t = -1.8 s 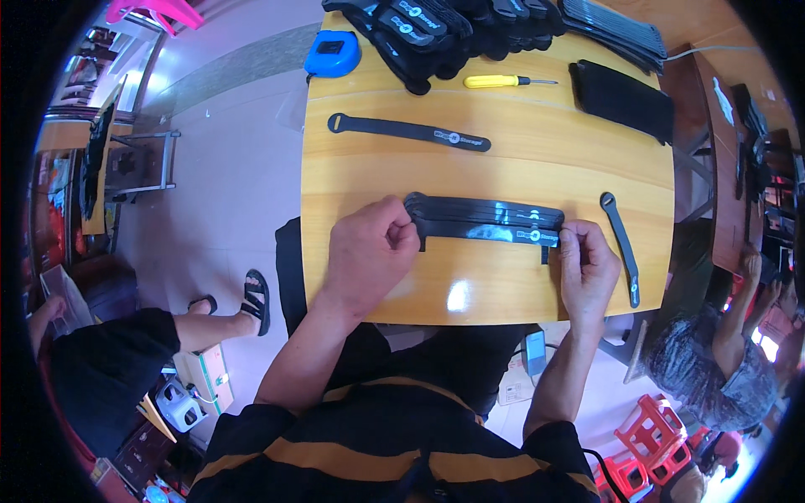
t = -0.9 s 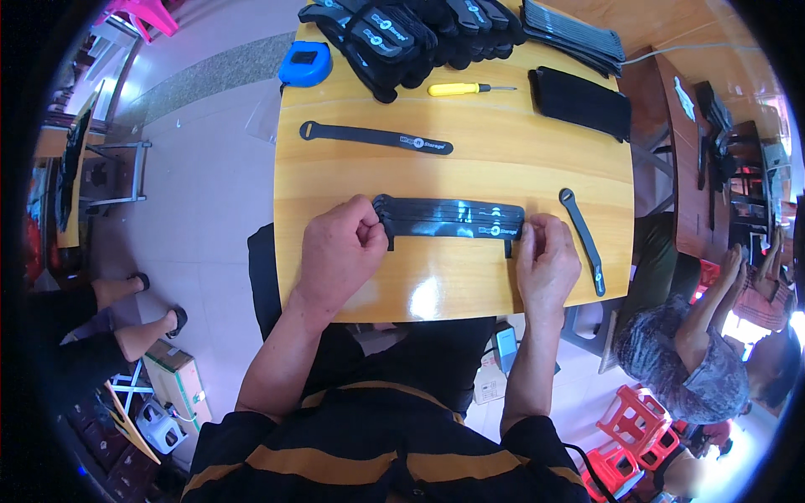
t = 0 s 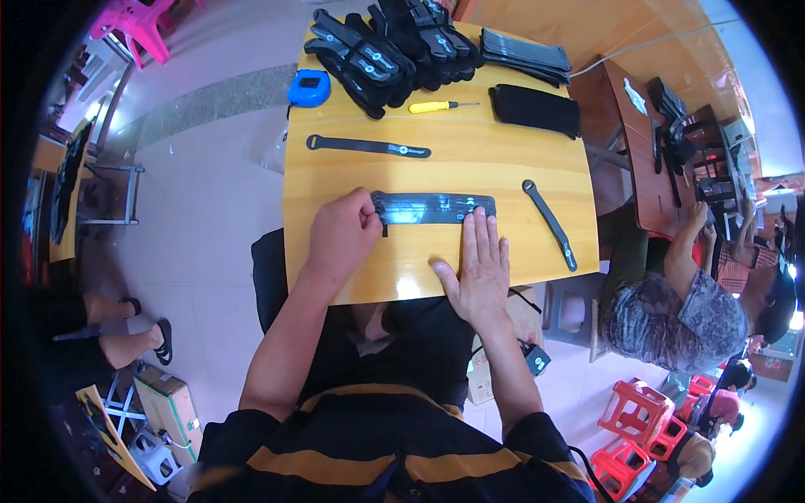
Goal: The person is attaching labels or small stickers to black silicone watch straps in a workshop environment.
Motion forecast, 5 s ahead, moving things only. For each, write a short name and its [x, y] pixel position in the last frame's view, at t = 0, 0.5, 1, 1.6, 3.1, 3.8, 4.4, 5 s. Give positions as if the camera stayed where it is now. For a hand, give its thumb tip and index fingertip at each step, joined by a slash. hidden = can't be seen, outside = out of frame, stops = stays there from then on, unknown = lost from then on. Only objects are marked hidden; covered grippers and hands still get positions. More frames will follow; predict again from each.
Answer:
left hand: [373, 218]/[366, 216] [382, 212]/[376, 210] [377, 208]/[373, 208] [378, 203]/[375, 205] [378, 265]/[374, 217] [380, 267]/[376, 223] [379, 267]/[375, 224] [327, 154]/[322, 123]
right hand: [433, 264]/[475, 218] [416, 256]/[465, 206] [410, 242]/[452, 190] [390, 254]/[418, 199] [389, 266]/[409, 209] [380, 249]/[392, 208] [379, 249]/[398, 198] [426, 156]/[440, 145]

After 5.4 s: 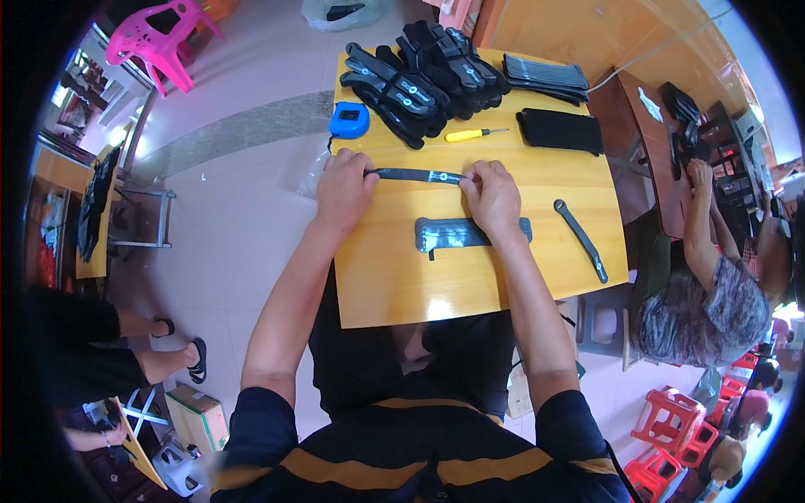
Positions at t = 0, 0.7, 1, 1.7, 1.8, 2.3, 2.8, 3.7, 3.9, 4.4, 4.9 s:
black strap with white logo: [416, 175] [465, 261] [471, 248] stops
left hand: [373, 176]/[365, 168] [406, 263]/[411, 258] [412, 248]/[410, 246] stops
right hand: [464, 182]/[470, 175] [529, 256]/[533, 257] [531, 245]/[535, 247] [533, 239]/[535, 241] stops

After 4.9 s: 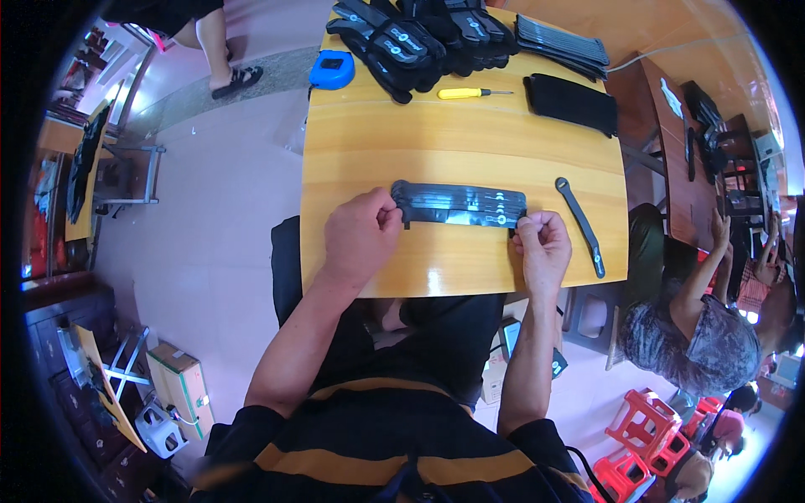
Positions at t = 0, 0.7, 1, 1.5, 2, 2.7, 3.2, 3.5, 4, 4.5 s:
black strap with white logo: [585, 225] [585, 225] [585, 225] [585, 225] [585, 225] [585, 225] [585, 225] [585, 225] [580, 221] [532, 258]
left hand: [396, 213]/[388, 212] [395, 212]/[386, 214] [395, 211]/[386, 213] [395, 212]/[386, 213] [395, 211]/[386, 213] [399, 203]/[389, 205] [398, 198]/[390, 199] [395, 195]/[389, 194] [390, 193]/[383, 191] [443, 250]/[445, 227]
right hand: [524, 217]/[527, 220] [521, 216]/[524, 222] [522, 215]/[524, 221] [521, 215]/[524, 221] [523, 214]/[525, 220] [391, 265]/[421, 206] [475, 244]/[515, 203] [461, 244]/[509, 199] [569, 206]/[585, 197] [526, 265]/[540, 250]

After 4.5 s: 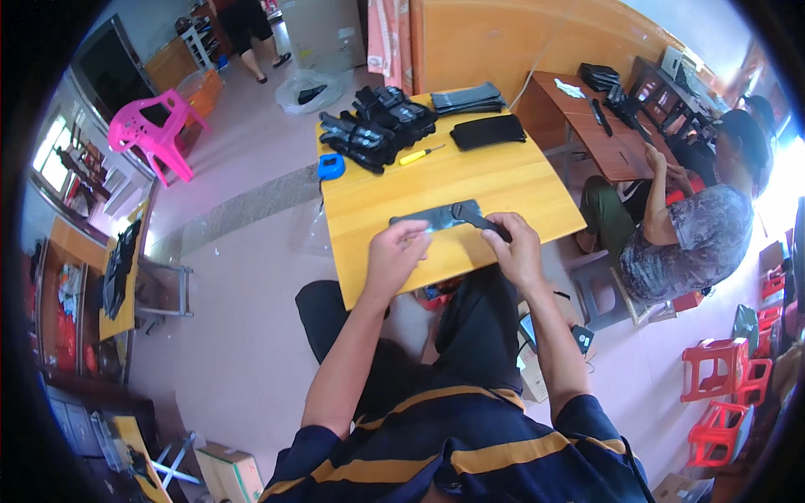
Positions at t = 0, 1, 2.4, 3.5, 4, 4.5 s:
black strap with white logo: [488, 225] [468, 294] [448, 301] [439, 364] [435, 346] [430, 332]
left hand: [427, 238]/[426, 228] [456, 296]/[461, 295] [447, 310]/[446, 309] [434, 367]/[427, 372] [432, 349]/[426, 353] [421, 333]/[419, 338]
right hand: [488, 233]/[493, 220] [470, 284]/[464, 280] [456, 310]/[456, 305] [442, 355]/[441, 360] [440, 340]/[440, 346] [435, 324]/[443, 334]

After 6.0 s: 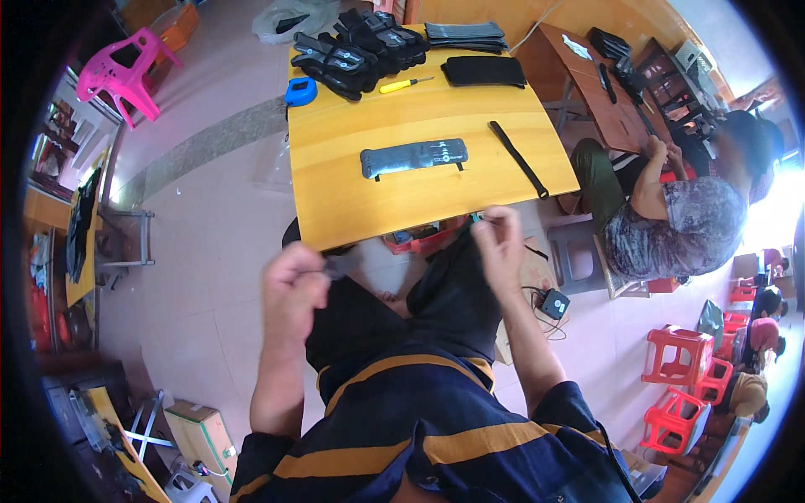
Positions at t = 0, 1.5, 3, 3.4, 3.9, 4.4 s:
black strap with white logo: [330, 265] [415, 199] [420, 174] stops
left hand: [321, 275]/[316, 276] [367, 202]/[364, 209] [367, 188]/[362, 196] stops
right hand: [476, 225]/[486, 215] [438, 202]/[445, 209] [475, 159]/[478, 173] [474, 159]/[477, 173] [471, 162]/[475, 175] [468, 165]/[475, 174]

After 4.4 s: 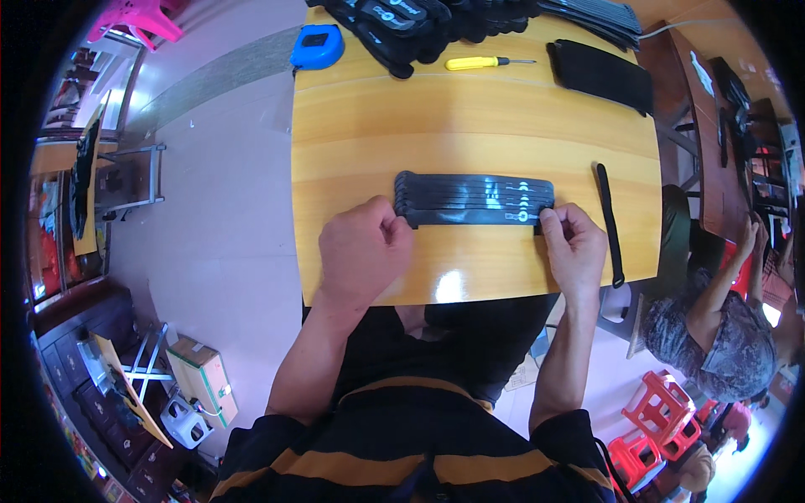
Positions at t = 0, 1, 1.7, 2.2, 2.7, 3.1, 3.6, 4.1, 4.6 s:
left hand: [397, 221]/[388, 231] [387, 227]/[373, 216] [420, 282]/[425, 219] [393, 265]/[376, 203] [393, 269]/[388, 216] [397, 261]/[395, 213] [395, 254]/[389, 208] [401, 245]/[393, 192] unknown
right hand: [546, 211]/[549, 224] [552, 219]/[581, 203] [460, 261]/[507, 202] unknown

